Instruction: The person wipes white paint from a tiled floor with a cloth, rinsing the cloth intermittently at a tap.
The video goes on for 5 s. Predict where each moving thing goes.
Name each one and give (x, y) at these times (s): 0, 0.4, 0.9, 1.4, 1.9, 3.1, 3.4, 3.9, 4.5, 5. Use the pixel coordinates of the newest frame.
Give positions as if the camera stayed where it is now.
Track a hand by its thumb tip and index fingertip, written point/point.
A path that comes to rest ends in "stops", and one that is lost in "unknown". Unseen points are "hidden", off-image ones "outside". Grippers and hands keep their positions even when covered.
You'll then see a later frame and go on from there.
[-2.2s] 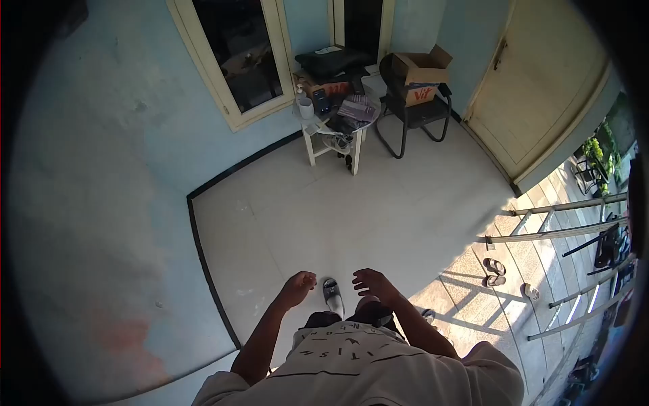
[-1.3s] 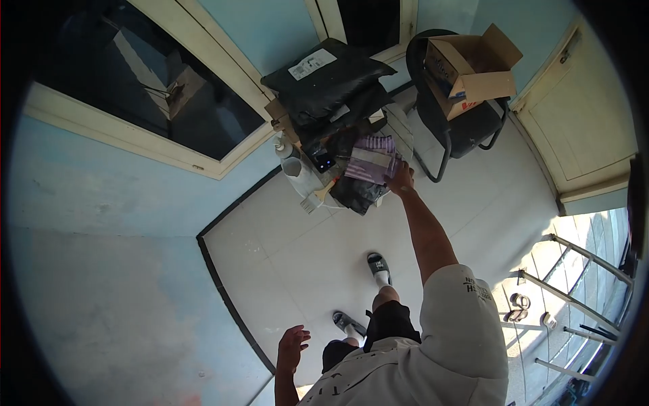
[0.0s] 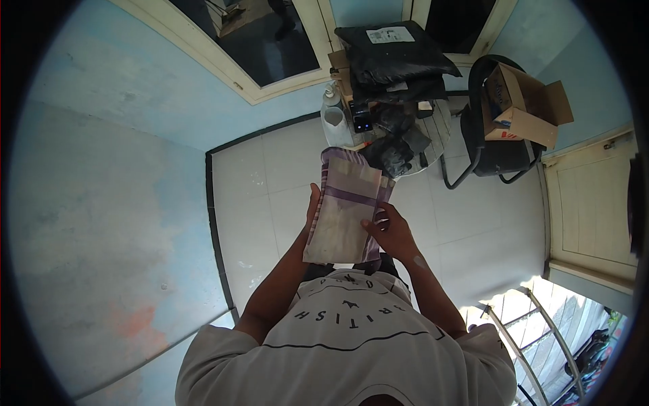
purple and white striped cloth: (348, 206) (334, 210) (340, 222) (349, 218) (350, 219) (292, 225) (287, 235) (251, 284) (245, 275) (271, 305)
left hand: (309, 183)/(352, 186) (289, 198)/(317, 192) (306, 212)/(296, 199) (319, 212)/(317, 206) (304, 223)/(304, 212) (197, 219)/(217, 205) (254, 285)/(268, 271) (226, 337)/(230, 322) (214, 314)/(220, 306) (248, 327)/(252, 326)
right hand: (368, 223)/(380, 207) (350, 209)/(365, 192) (364, 218)/(365, 207) (379, 224)/(377, 205) (378, 225)/(371, 207) (339, 185)/(282, 192) (275, 228)/(255, 211) (211, 246)/(213, 240) (234, 229)/(237, 228) (268, 266)/(270, 267)

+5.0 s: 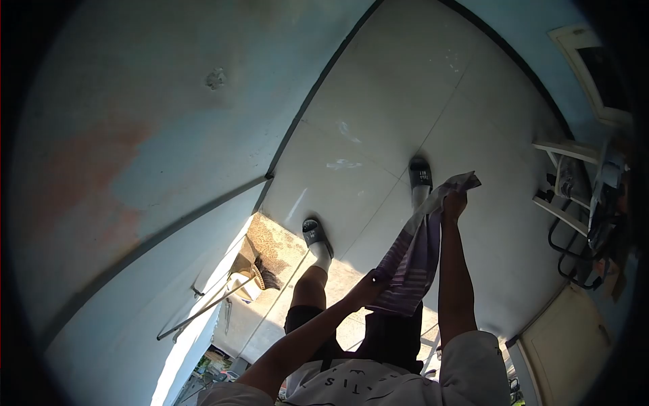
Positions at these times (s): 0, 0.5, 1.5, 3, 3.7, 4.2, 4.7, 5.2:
purple and white striped cloth: (418, 249) (358, 203) (355, 194) (359, 181) (360, 182) (351, 200) (353, 191) (354, 180)
left hand: (390, 284)/(385, 277) (340, 264)/(335, 253) (328, 253)/(327, 244) (332, 240)/(331, 234) (331, 242)/(332, 233) (335, 243)/(336, 234) stops
right hand: (450, 189)/(448, 193) (362, 171)/(368, 160) (355, 173)/(350, 161) (355, 158)/(353, 145) (351, 165)/(356, 151) (354, 180)/(359, 184) (358, 171)/(364, 178) (362, 154)/(366, 162)

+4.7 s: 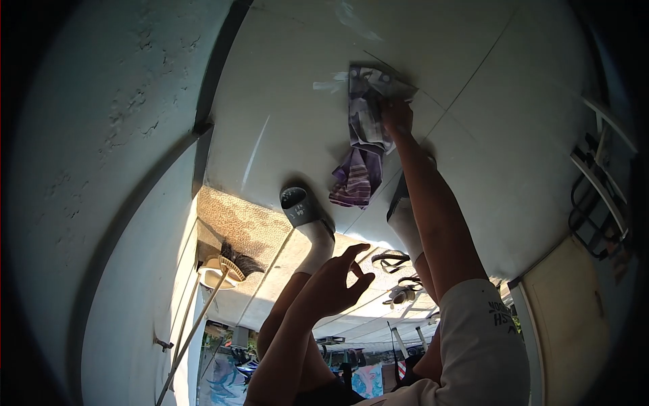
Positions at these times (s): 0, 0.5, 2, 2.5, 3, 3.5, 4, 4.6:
purple and white striped cloth: (367, 132) (365, 109) (354, 112) (349, 153) (360, 139) (360, 125) (355, 102) (352, 90)
left hand: (374, 278)/(368, 245) (379, 282)/(372, 248) (375, 273)/(365, 239) (359, 256)/(348, 231) (346, 259)/(336, 236) (342, 272)/(334, 248) (338, 266)/(328, 244) (347, 257)/(338, 238)
right hand: (378, 94)/(385, 105) (381, 63)/(387, 78) (361, 68)/(372, 76) (345, 126)/(361, 103) (338, 134)/(346, 107) (337, 100)/(342, 76) (329, 71)/(337, 48) (330, 43)/(338, 23)

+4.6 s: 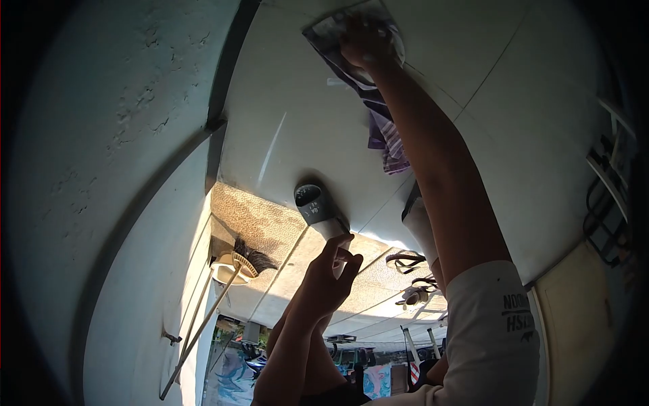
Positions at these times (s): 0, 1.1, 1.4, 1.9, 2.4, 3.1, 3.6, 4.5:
purple and white striped cloth: (367, 86) (371, 125) (380, 125) (380, 120) (378, 120) (344, 125) (364, 117) (383, 115)
left hand: (359, 258)/(351, 238) (363, 153)/(356, 153) (357, 85)/(343, 95) (361, 74)/(352, 76) (347, 77)/(337, 82) (291, 91)/(286, 99) (318, 77)/(311, 86) (359, 73)/(348, 76)
right hand: (343, 38)/(351, 18) (400, 126)/(394, 109) (457, 294)/(448, 269) (474, 265)/(465, 237) (478, 255)/(472, 226) (471, 254)/(467, 226) (467, 246)/(467, 216) (468, 241)/(468, 210)

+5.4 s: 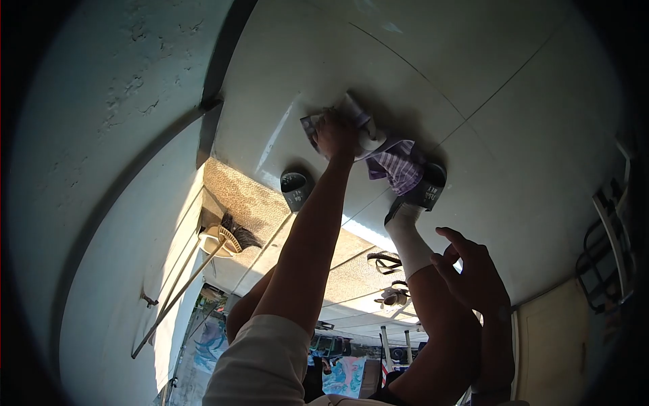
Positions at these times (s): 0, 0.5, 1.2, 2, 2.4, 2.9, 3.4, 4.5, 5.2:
purple and white striped cloth: (367, 144) (357, 129) (380, 154) (375, 124) (357, 116) (340, 119) (353, 118) (344, 117) (385, 126)
left hand: (339, 115)/(331, 114) (335, 84)/(326, 87) (370, 126)/(362, 116) (377, 82)/(372, 80) (357, 64)/(348, 64) (300, 58)/(294, 63) (339, 67)/(331, 64) (339, 64)/(330, 63) (428, 111)/(429, 103)

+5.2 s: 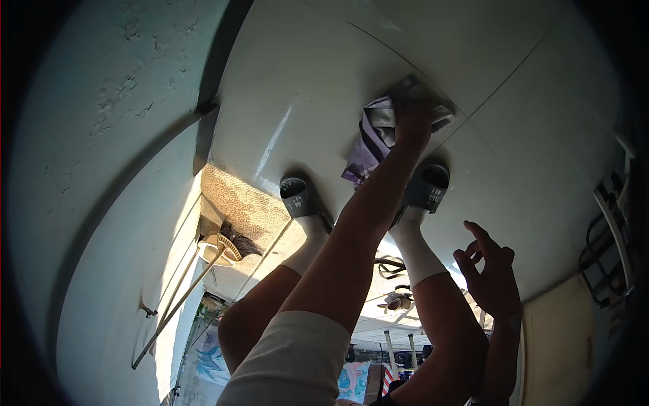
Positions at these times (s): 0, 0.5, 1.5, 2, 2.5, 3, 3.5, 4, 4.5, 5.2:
purple and white striped cloth: (387, 127) (305, 97) (369, 66) (366, 102) (378, 81) (376, 59) (391, 33) (373, 36) (380, 64) (381, 82)
left hand: (430, 110)/(430, 102) (296, 35)/(287, 36) (389, 12)/(384, 11) (388, 72)/(384, 67) (395, 50)/(388, 47) (391, 1)/outside (393, 238)/(390, 225) (387, 249)/(379, 232) (373, 227)/(376, 199) (403, 148)/(395, 137)
right hand: (457, 257)/(470, 226) (467, 251)/(474, 219) (484, 230)/(488, 204) (455, 206)/(456, 170) (479, 203)/(479, 170) (473, 194)/(477, 170) (448, 271)/(449, 254) (381, 2)/outside (385, 42)/(401, 23) (386, 74)/(394, 52)

